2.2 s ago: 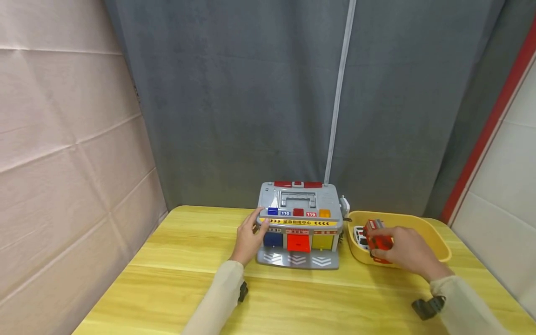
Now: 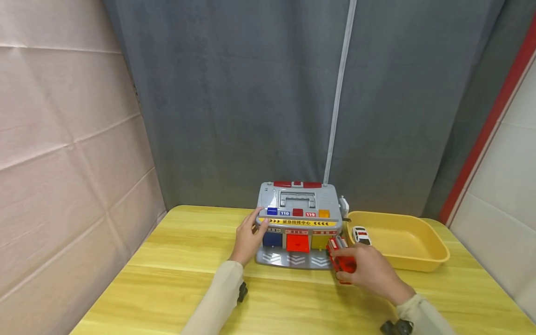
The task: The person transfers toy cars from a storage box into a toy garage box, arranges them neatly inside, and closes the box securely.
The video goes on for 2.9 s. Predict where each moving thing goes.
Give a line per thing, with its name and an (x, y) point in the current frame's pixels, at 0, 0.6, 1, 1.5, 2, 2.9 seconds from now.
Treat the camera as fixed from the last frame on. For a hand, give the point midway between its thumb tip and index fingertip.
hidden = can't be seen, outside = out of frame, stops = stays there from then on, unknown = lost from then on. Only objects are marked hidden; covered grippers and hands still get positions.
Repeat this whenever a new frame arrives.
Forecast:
red toy fire truck: (342, 259) (329, 260) (318, 263) (303, 266) (298, 265) (296, 263)
right hand: (334, 269) (322, 272) (309, 276) (295, 276) (293, 271) (306, 270)

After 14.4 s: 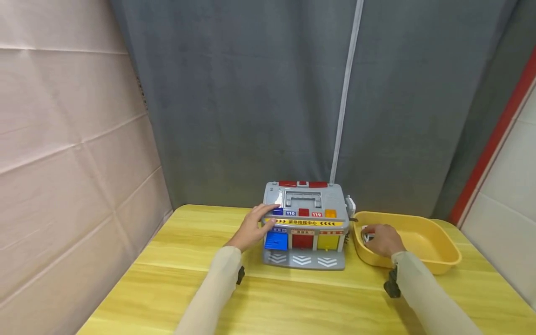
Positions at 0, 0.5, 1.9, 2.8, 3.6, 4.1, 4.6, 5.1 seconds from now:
white toy police car: (368, 235) (371, 235) (380, 232) (369, 246) (332, 260) (308, 261) (289, 262) (281, 259)
right hand: (366, 241) (368, 240) (375, 238) (364, 255) (328, 271) (304, 273) (283, 269) (277, 263)

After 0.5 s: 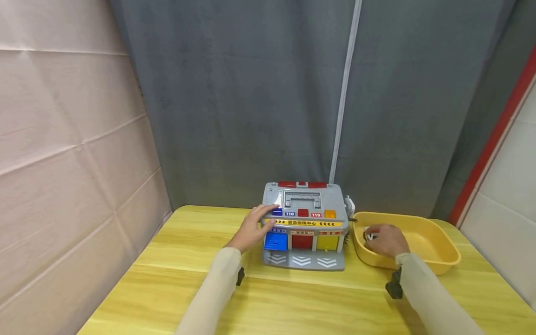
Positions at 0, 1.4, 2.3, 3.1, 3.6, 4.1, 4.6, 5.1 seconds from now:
white toy police car: (370, 235) (379, 232) (368, 247) (331, 261) (308, 262) (289, 262) (281, 259) (278, 256)
right hand: (368, 241) (374, 238) (364, 255) (328, 272) (303, 274) (283, 269) (277, 264) (278, 258)

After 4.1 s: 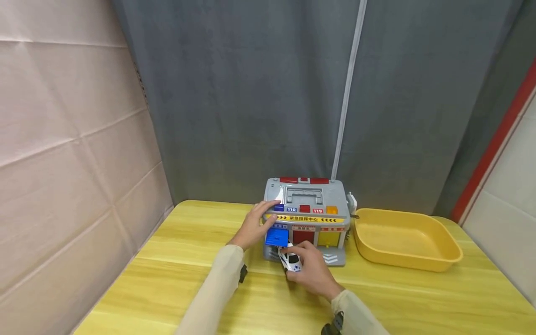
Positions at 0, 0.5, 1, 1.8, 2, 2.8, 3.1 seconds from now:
white toy police car: (290, 258) (282, 255) (278, 252) (278, 252) (277, 251) hidden hidden
right hand: (283, 265) (278, 260) (279, 254) (276, 270) (277, 269) (285, 258) (289, 253)

